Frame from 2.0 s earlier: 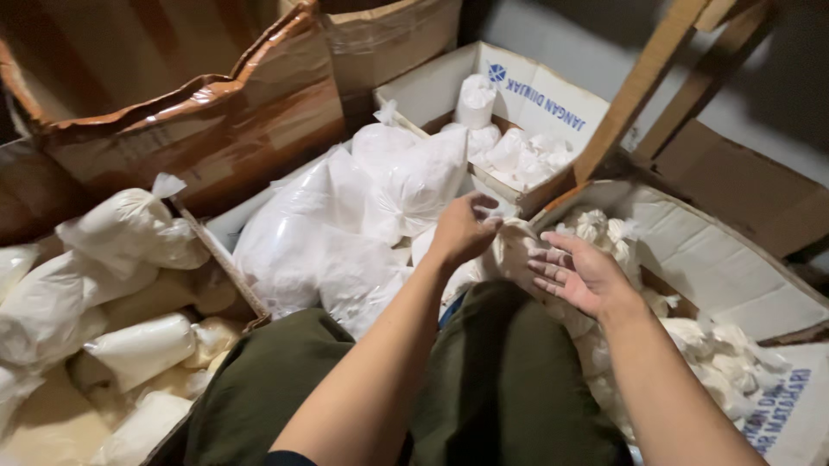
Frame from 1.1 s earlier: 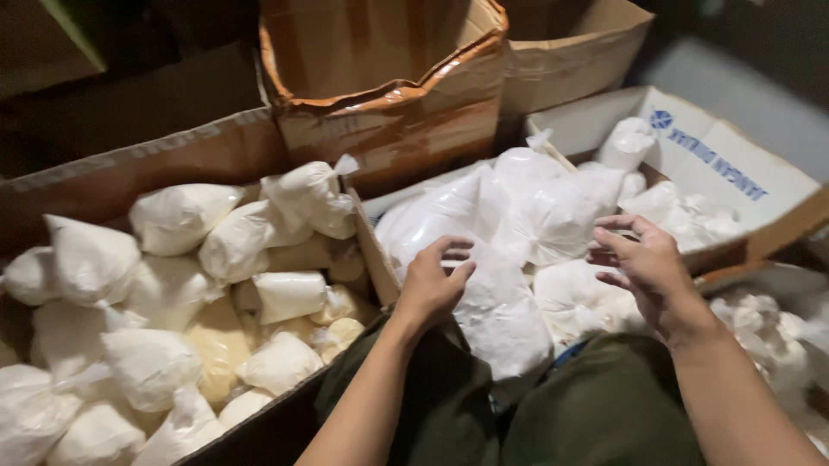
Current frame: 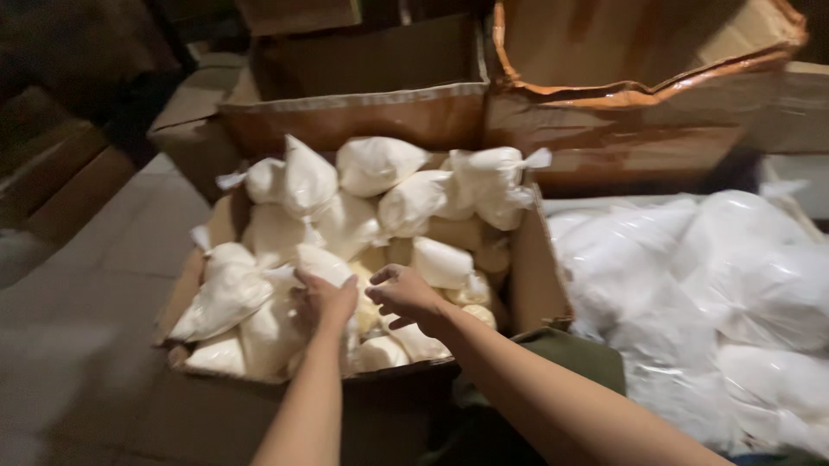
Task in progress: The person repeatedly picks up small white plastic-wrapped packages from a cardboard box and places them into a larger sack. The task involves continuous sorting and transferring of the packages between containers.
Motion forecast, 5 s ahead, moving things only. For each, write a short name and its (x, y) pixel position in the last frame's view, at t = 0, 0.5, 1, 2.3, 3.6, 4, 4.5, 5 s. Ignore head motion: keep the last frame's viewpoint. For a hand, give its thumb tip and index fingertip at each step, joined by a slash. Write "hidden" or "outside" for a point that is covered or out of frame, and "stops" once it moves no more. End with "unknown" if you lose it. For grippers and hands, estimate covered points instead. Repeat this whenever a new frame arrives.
small white powder bag: (324, 269) (335, 276) (359, 274) (401, 259) (651, 303) (716, 322) (807, 386) outside
left hand: (355, 277)/(288, 267) (349, 288)/(294, 287) (358, 292)/(321, 269) (373, 230)/(385, 243) (677, 261)/(675, 269) (764, 307)/(723, 294) (818, 329)/(799, 348) outside
right hand: (367, 292)/(374, 284) (346, 280)/(367, 274) (371, 266)/(367, 278) (407, 291)/(411, 248) (754, 341)/(720, 283) outside/(827, 286) outside outside

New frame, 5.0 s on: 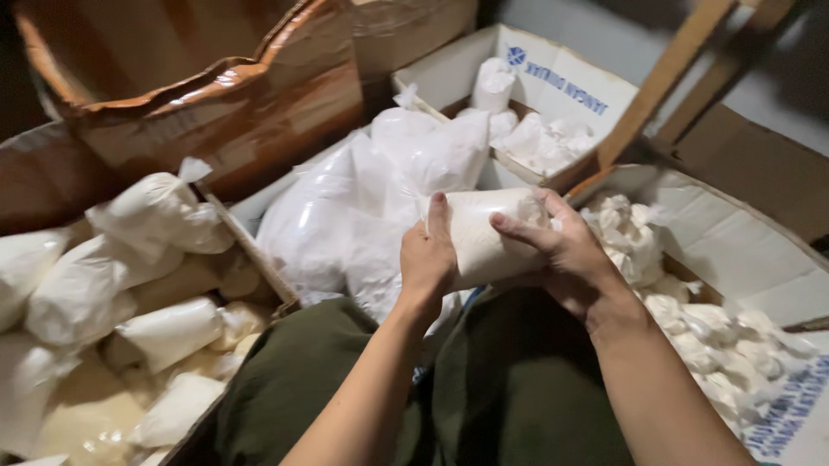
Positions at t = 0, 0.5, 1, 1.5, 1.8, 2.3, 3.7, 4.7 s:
small white powder bag: (490, 236) (648, 212) (753, 226) (710, 258) (678, 261) (657, 275) (656, 278) hidden
left hand: (438, 196)/(460, 226) (597, 175)/(584, 196) (721, 217)/(684, 221) (673, 243)/(670, 245) (662, 258)/(657, 252) (650, 268)/(649, 261) (630, 238)/(630, 231) (603, 255)/(608, 238)
right hand: (503, 215)/(509, 196) (663, 197)/(675, 175) (764, 217)/(788, 201) (714, 246)/(742, 244) (666, 261)/(681, 259) (654, 267)/(664, 271) (684, 256)/(664, 266) (660, 279)/(652, 276)

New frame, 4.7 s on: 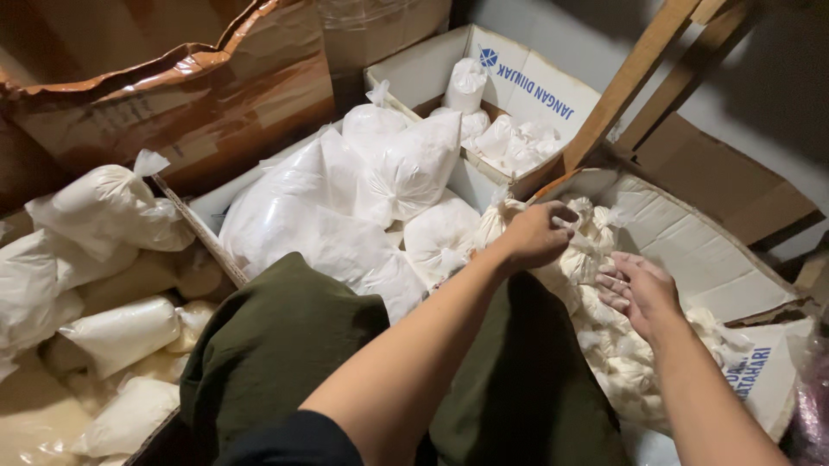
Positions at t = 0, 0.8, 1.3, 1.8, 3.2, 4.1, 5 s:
knotted white powder bag: (91, 207) (91, 207) (91, 207) (91, 207) (120, 202) (155, 224) (239, 186)
left hand: (568, 235)/(574, 219) (618, 253)/(622, 238) (583, 221)/(580, 224) (468, 172)/(470, 201) (67, 235)/(22, 224) (111, 269)/(60, 228) (202, 209)/(155, 199)
right hand: (619, 260)/(613, 257) (662, 287)/(652, 279) (608, 235)/(606, 235) (500, 185)/(499, 212) (72, 224)/(78, 178) (132, 220)/(122, 206) (223, 208)/(213, 114)

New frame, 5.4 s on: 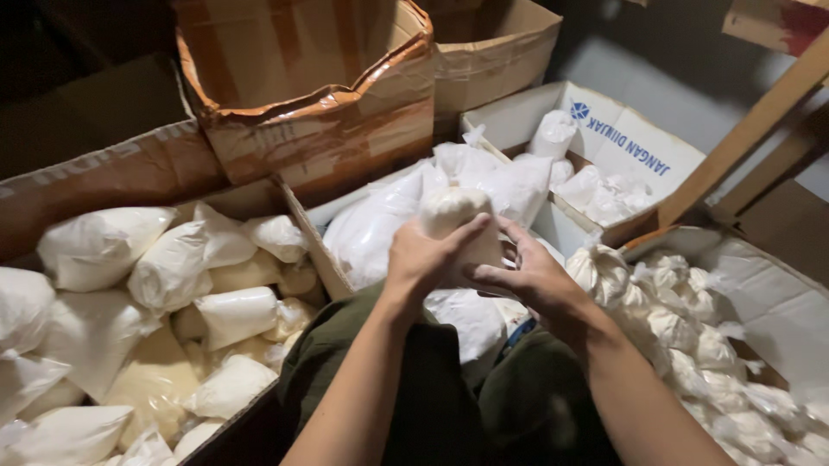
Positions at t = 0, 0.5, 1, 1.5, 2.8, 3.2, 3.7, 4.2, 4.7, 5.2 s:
knotted white powder bag: (460, 233) (577, 272) (595, 283) (616, 294) outside (828, 381) (801, 401) (826, 356) (804, 324) (764, 345)
left hand: (483, 221)/(461, 217) (584, 230)/(576, 245) (603, 269)/(596, 260) (608, 266)/(605, 267) (745, 256)/(732, 282) (794, 355)/(775, 318) (787, 421)/(777, 391) (803, 370)/(796, 339) (780, 336)/(792, 328) (744, 361)/(761, 356)
right hand: (476, 272)/(483, 221) (562, 293)/(563, 253) (589, 292)/(580, 254) (607, 293)/(599, 262) outside (828, 371)/outside (803, 430)/(787, 397) (817, 375)/(809, 350) (813, 328)/(796, 324) (723, 352)/(723, 345)

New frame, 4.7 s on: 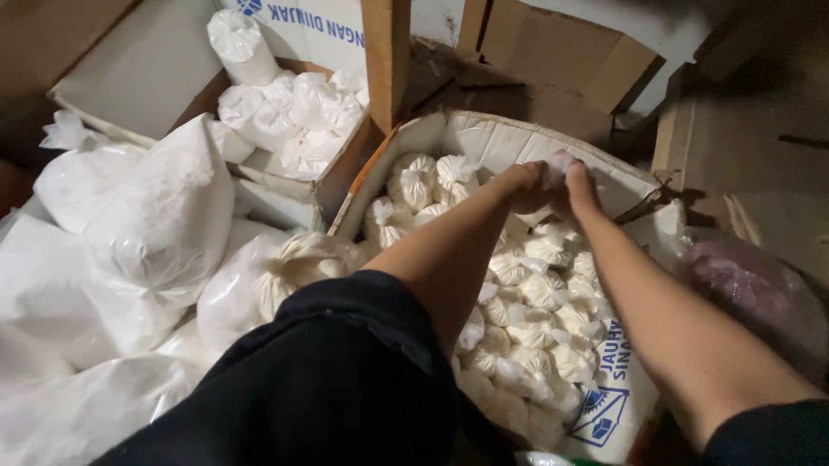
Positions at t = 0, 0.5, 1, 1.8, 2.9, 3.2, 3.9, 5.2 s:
knotted white powder bag: (554, 188) (536, 211) (513, 219) (513, 219) hidden hidden hidden hidden
left hand: (545, 194)/(553, 176) (531, 222)/(543, 204) (510, 209)/(510, 192) (523, 268)/(523, 246) (536, 424)/(540, 357) (459, 463)/(466, 399) outside outside
right hand: (568, 167)/(556, 166) (513, 219)/(512, 208) (529, 206)/(517, 200) (549, 242)/(543, 226) (540, 332)/(551, 328) (506, 336)/(527, 343) (153, 387)/(204, 397) outside

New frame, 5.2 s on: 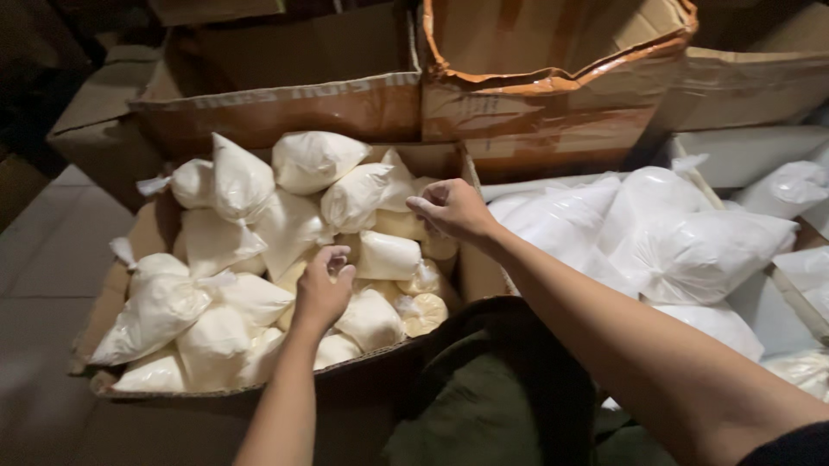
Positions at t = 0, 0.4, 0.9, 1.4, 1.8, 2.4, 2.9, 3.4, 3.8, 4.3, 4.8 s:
small cream-white powder bag: (369, 318) (369, 318) (369, 318) (374, 325) (372, 321) (361, 275) (383, 246) (446, 208) (525, 201) (625, 210) (724, 264)
left hand: (351, 268)/(344, 251) (354, 283)/(347, 265) (337, 326)/(318, 291) (354, 345)/(346, 300) (348, 318)/(347, 312) (369, 256)/(325, 252) (389, 231)/(379, 243) (461, 193)/(445, 207) (553, 187)/(507, 192) (683, 208)/(617, 198) (762, 243)/(763, 246)
right hand: (412, 201)/(426, 221) (344, 230)/(362, 245) (349, 280)/(355, 289) (374, 315)/(377, 312) (361, 330)/(387, 297) (368, 283)/(377, 273) (373, 261)/(382, 260) (444, 216)/(445, 216) (538, 223)/(532, 213) (655, 248)/(672, 228) (791, 280)/(801, 260)

